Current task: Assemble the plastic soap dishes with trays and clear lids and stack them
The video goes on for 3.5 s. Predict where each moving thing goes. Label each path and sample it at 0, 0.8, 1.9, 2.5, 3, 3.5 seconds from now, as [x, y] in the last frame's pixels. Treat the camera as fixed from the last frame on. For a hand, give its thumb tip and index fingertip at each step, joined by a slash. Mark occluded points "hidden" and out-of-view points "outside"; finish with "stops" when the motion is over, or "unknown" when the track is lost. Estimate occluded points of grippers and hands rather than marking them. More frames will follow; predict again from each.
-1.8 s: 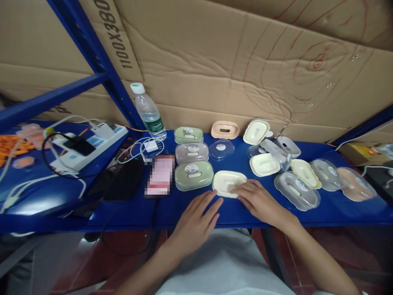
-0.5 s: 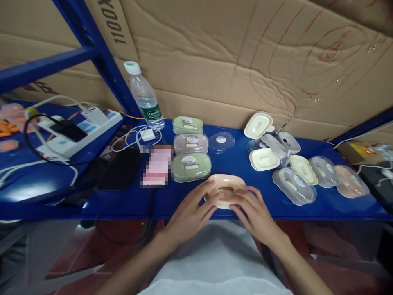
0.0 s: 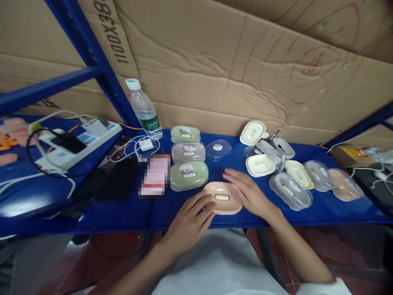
peach slotted tray: [222, 197] [221, 197] [219, 155] [223, 141] stops
clear lid with sticker: [218, 149] [222, 186] [220, 152] [224, 138] stops
green soap dish with lid: [189, 175] [189, 175] [188, 174] [219, 161] [221, 157] [221, 157]
cream soap dish base: [260, 166] [260, 166] [260, 166] [257, 169] [224, 181] [215, 190]
left hand: [212, 213]/[217, 207] [211, 212]/[213, 202] [189, 195]/[189, 183] [215, 182]/[221, 168] [215, 208]/[217, 199] [203, 206]/[209, 197]
right hand: [232, 186]/[220, 175] [228, 203]/[222, 180] [225, 165]/[223, 147] [242, 191]/[241, 176] [248, 184]/[243, 173] [268, 161]/[270, 152]

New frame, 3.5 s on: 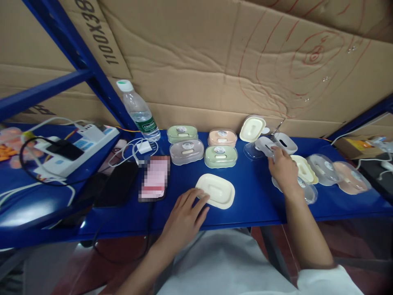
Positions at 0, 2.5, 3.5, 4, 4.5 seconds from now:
cream soap dish base: [216, 191] [214, 193] [206, 188] [203, 185] [201, 184]
cream soap dish base: [252, 129] hidden [223, 186] [248, 187] [248, 185]
gray slotted tray: [268, 147] [214, 192] [206, 198] [203, 184] [201, 183]
gray slotted tray: hidden hidden [223, 187] [247, 188] [248, 185]
left hand: [205, 207]/[210, 197] [204, 208]/[210, 198] [205, 207]/[201, 185] [197, 199]/[198, 191] [196, 199]/[196, 191]

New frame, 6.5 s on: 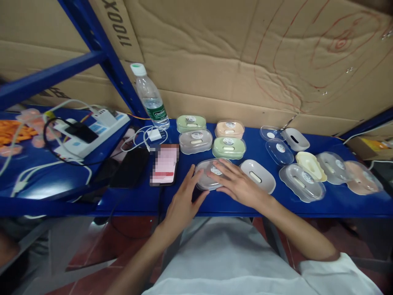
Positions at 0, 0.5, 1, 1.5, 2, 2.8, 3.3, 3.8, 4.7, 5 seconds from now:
cream soap dish base: [256, 177] [256, 177] [256, 177] [256, 177] [256, 177] [230, 194] [214, 184] [215, 183] [222, 190] [219, 189]
gray slotted tray: [212, 176] [197, 119] stops
gray slotted tray: [258, 176] [258, 176] [258, 176] [258, 176] [258, 176] [235, 178] [249, 169] [251, 170] [237, 169] [220, 181]
clear lid with sticker: [213, 173] [197, 116] stops
clear lid with sticker: [279, 152] [279, 152] [279, 152] [279, 152] [279, 152] [279, 152] [279, 152] [274, 153] [262, 155] [262, 155]
left hand: [205, 191]/[201, 170] [196, 156]/[191, 135] [196, 145]/[181, 110] [196, 145]/[181, 110] [202, 144]/[189, 109] [223, 199]/[231, 180] [210, 196]/[213, 194] [208, 195]/[214, 181] [212, 201]/[212, 174] [212, 200]/[219, 185]
right hand: [219, 187]/[207, 172] [202, 127]/[195, 111] [232, 130]/[235, 121] [228, 132]/[228, 124] [229, 145]/[224, 135] [238, 195]/[227, 179] [256, 184]/[247, 170] unknown

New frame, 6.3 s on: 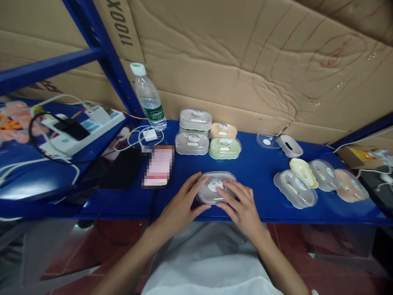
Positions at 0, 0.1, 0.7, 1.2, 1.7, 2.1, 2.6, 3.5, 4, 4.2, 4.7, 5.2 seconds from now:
gray slotted tray: [217, 189] [217, 190] [219, 191] [217, 190] [216, 190] [215, 190] [250, 173] [252, 163] [233, 126] [223, 125] [231, 125] [226, 125]
clear lid with sticker: [217, 186] [217, 187] [219, 189] [217, 187] [216, 187] [215, 188] [250, 170] [252, 161] [233, 123] [223, 122] [232, 122] [226, 121]
clear lid with sticker: [267, 141] [267, 141] [267, 141] [245, 158] [218, 183] [232, 171] [265, 195] [216, 188] stops
left hand: [205, 203]/[207, 178] [204, 202]/[207, 177] [208, 206]/[209, 184] [208, 205]/[206, 179] [205, 204]/[204, 176] [205, 203]/[204, 177] [239, 183]/[242, 166] [202, 202]/[211, 190] stops
right hand: [220, 204]/[215, 190] [221, 204]/[216, 189] [251, 145]/[258, 141] [267, 156]/[258, 153] [239, 183]/[235, 176] [237, 186]/[240, 169] [273, 210]/[281, 191] [252, 174]/[251, 151] [232, 134]/[236, 116] [220, 131]/[224, 113] [231, 137]/[234, 116] [228, 135]/[233, 113]

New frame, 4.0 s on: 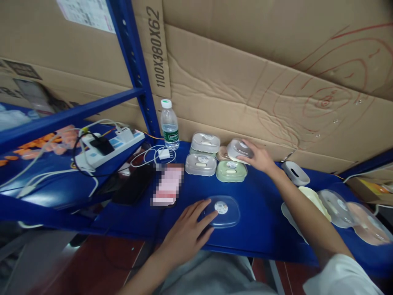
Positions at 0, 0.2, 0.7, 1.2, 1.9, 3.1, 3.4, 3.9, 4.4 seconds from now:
gray slotted tray: [240, 151] [231, 149] [239, 150] [234, 149] stops
clear lid with sticker: [240, 148] [231, 147] [239, 147] [234, 146] stops
clear lid with sticker: [221, 211] [221, 211] [221, 211] [221, 211] [221, 211] [219, 215] [220, 214] [206, 197] [216, 199]
cream soap dish base: [315, 202] [315, 202] [315, 202] [315, 202] [315, 202] [306, 203] [318, 231] [242, 224] [244, 228]
left hand: [208, 226]/[218, 214] [207, 227]/[218, 214] [208, 227]/[217, 213] [208, 227]/[218, 213] [208, 227]/[218, 214] [210, 227]/[214, 215] [212, 230]/[214, 215] [203, 216]/[207, 205] [221, 240]/[227, 226]
right hand: [240, 158]/[243, 141] [228, 154]/[232, 138] [238, 160]/[241, 141] [235, 158]/[240, 139] [241, 160]/[247, 142] [302, 212]/[307, 209] [346, 252]/[335, 241] [260, 220]/[259, 208] [293, 174]/[299, 176]

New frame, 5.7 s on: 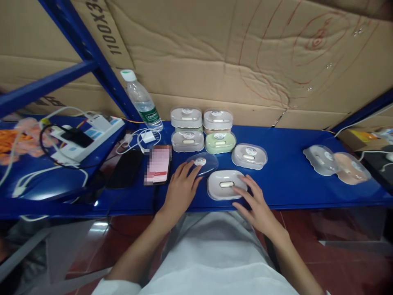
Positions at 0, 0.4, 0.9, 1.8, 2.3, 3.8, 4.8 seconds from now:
gray slotted tray: [227, 185] [227, 181] [227, 180] [225, 141] [188, 133] stops
clear lid with sticker: [202, 164] [226, 178] [227, 177] [226, 137] [188, 129] stops
gray soap dish with lid: [249, 156] [249, 156] [249, 156] [249, 156] [249, 156] [250, 157] [223, 134]
gray-green soap dish with lid: [321, 160] [321, 160] [321, 160] [321, 160] [321, 160] [321, 160] [292, 149]
left hand: [199, 176]/[202, 164] [217, 194]/[224, 184] [217, 192]/[220, 174] [209, 184]/[207, 164] [208, 186]/[211, 172] [214, 191]/[220, 185] [214, 194]/[220, 189]
right hand: [236, 202]/[233, 186] [235, 196]/[242, 174] [236, 195]/[242, 176] [231, 158]/[238, 132] [194, 141]/[198, 122] [258, 170]/[259, 153] [287, 146]/[300, 139]

